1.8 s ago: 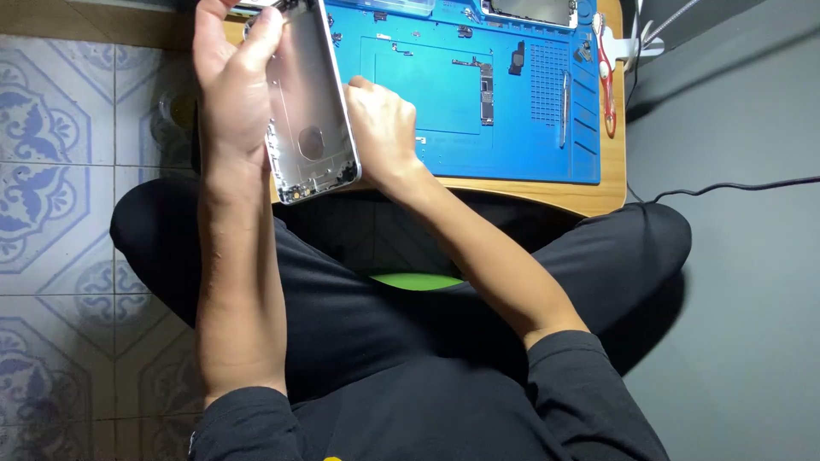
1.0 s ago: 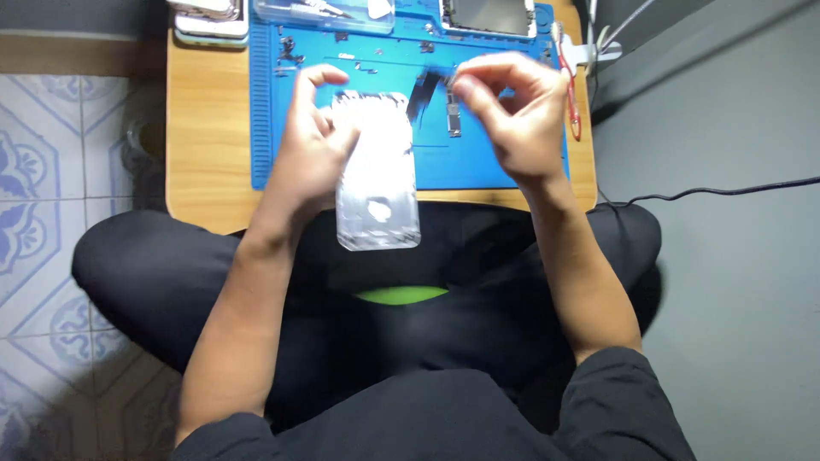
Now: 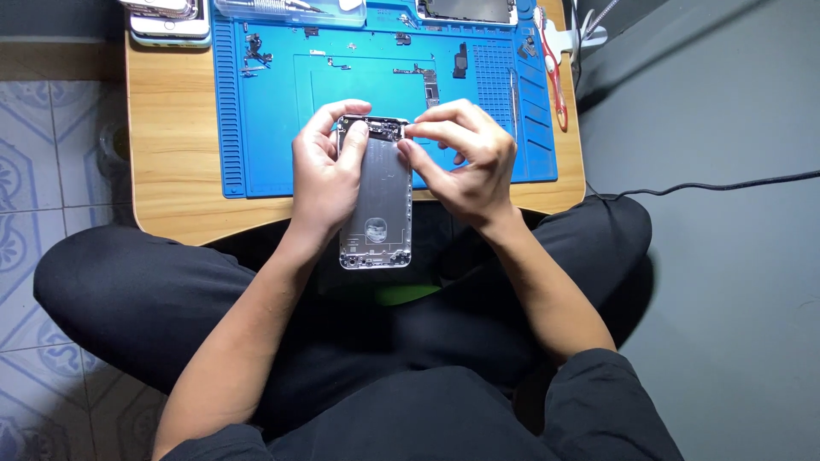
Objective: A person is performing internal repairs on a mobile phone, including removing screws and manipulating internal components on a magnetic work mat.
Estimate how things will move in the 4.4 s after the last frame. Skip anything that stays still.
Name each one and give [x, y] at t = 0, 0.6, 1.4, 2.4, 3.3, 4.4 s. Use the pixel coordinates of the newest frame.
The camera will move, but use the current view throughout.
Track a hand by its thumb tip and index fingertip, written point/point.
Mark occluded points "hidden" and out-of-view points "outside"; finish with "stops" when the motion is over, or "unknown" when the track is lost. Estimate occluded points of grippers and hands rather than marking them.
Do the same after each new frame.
left hand: [365, 131]/[370, 108] [368, 137]/[367, 110] [374, 132]/[374, 111] [384, 133]/[386, 115] [370, 119]/[382, 107] [378, 121]/[385, 110]
right hand: [400, 143]/[406, 130] [402, 142]/[399, 124] [400, 139]/[394, 116] [400, 131]/[403, 127] [394, 125]/[393, 119] [392, 119]/[389, 122]

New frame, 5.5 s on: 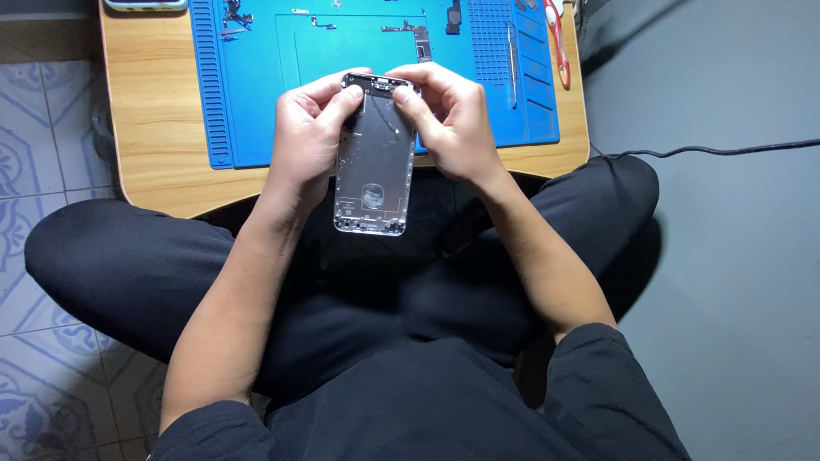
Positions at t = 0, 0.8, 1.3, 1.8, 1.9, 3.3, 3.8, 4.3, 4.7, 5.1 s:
silver phone back housing: [377, 155] [371, 147] [376, 121] [354, 104] [343, 93] [330, 77] [327, 69] [324, 69] [309, 71] [309, 71]
black flex cable assembly: [379, 88] [383, 82] [383, 78] [382, 79] [379, 80] hidden [373, 64] [374, 68] [363, 53] [363, 53]
blue precision screwdriver: hidden hidden hidden hidden hidden hidden [421, 8] [424, 87] [409, 81] [320, 106]
left hand: [357, 94]/[371, 74] [359, 95]/[357, 61] [409, 144]/[391, 86] [377, 128]/[382, 91] [363, 121]/[372, 85] [365, 109]/[369, 84] [360, 98]/[373, 76] [359, 90]/[371, 61] [289, 30]/[284, 11] unknown
right hand: [395, 98]/[386, 79] [411, 92]/[400, 73] [412, 97]/[403, 75] [462, 69]/[451, 55] [499, 40]/[488, 35] unknown

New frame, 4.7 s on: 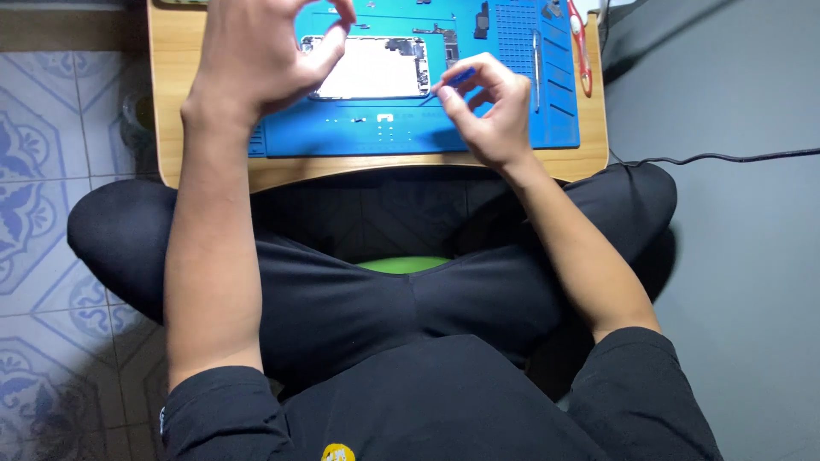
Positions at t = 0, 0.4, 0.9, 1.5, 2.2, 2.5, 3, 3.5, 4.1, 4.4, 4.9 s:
blue precision screwdriver: [448, 83] [362, 104] [387, 84] [493, 65] [490, 62] [499, 59] [492, 65] [492, 67] [494, 64] stops
right hand: [436, 93]/[439, 81] [358, 116]/[355, 81] [379, 92]/[393, 46] [488, 64]/[492, 56] [487, 65]/[487, 56] [494, 63]/[499, 52] [482, 70]/[495, 56] [480, 72]/[491, 56] [485, 69]/[493, 53] [487, 70]/[494, 54] [492, 65]/[499, 49]

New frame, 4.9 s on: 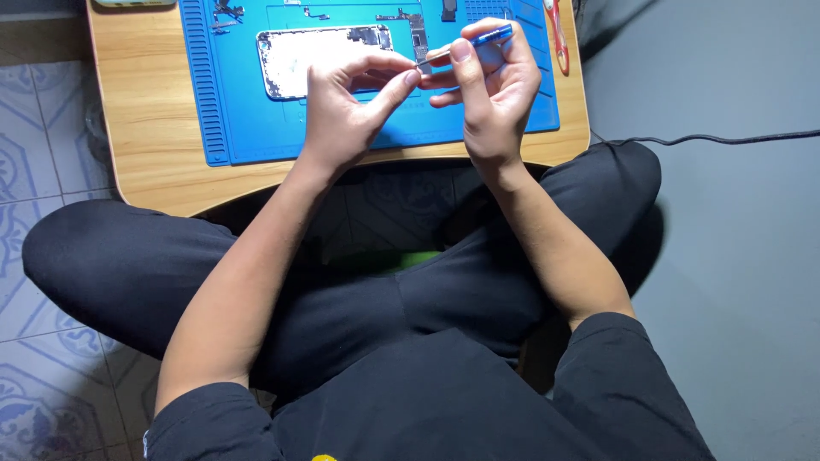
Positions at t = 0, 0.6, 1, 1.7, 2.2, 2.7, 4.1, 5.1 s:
blue precision screwdriver: [466, 46] [464, 51] [464, 52] [463, 53] [464, 53] [466, 52] [466, 48] [491, 32]
left hand: [415, 81]/[415, 68] [411, 78]/[412, 66] [412, 80]/[414, 69] [411, 81]/[411, 68] [413, 82]/[411, 68] [414, 81]/[412, 67] [417, 78]/[416, 64] [367, 94]/[359, 66]
right hand: [460, 51]/[467, 33] [453, 57]/[463, 40] [453, 57]/[463, 40] [454, 56]/[463, 39] [453, 56]/[462, 41] [457, 55]/[465, 43] [456, 53]/[466, 37] [473, 40]/[497, 6]

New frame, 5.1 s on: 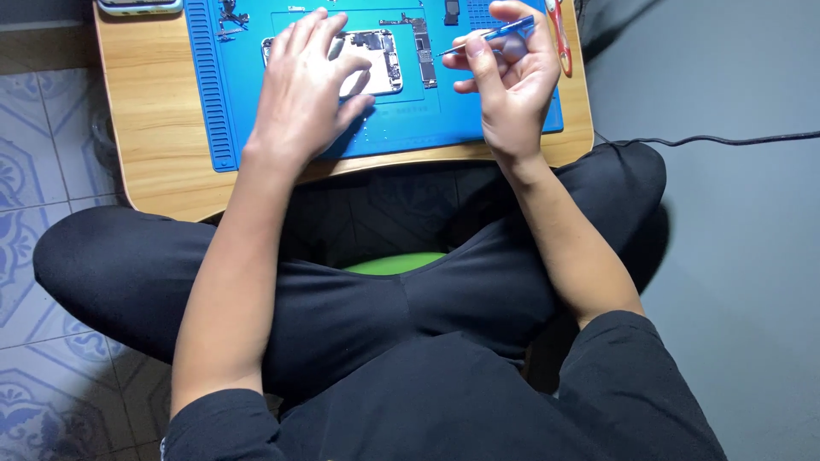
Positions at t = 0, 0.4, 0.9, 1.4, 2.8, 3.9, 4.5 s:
blue precision screwdriver: [489, 36] [464, 45] [421, 63] [417, 64] [405, 65] [405, 61] [414, 67]
left hand: [367, 98]/[358, 69] [367, 95]/[363, 70] [379, 87]/[388, 72] [375, 90]/[393, 72] [372, 94]/[391, 72] [373, 95]/[390, 76] [386, 92]/[394, 76]
right hand: [472, 44]/[495, 10] [442, 57]/[498, 3] [409, 77]/[432, 39] [407, 76]/[428, 39] [394, 65]/[401, 49] [400, 65]/[401, 57] [414, 72]/[406, 55]

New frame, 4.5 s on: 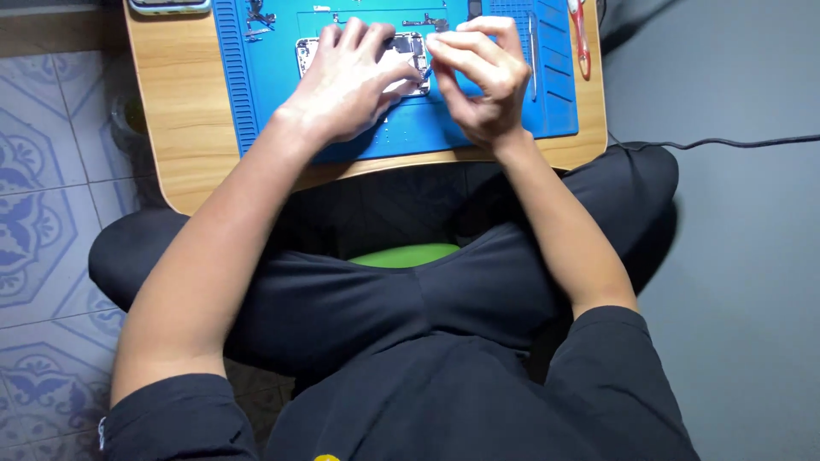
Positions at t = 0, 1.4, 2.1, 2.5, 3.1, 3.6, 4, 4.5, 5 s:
blue precision screwdriver: [432, 61] [426, 68] [433, 66] [433, 65] [437, 66] [437, 66] [433, 68] [433, 71] [509, 33]
right hand: [431, 66]/[425, 49] [422, 68]/[420, 58] [429, 67]/[427, 55] [426, 64]/[426, 55] [424, 66]/[430, 54] [421, 67]/[429, 57] [418, 67]/[424, 56] [420, 67]/[426, 59] [478, 33]/[498, 24]

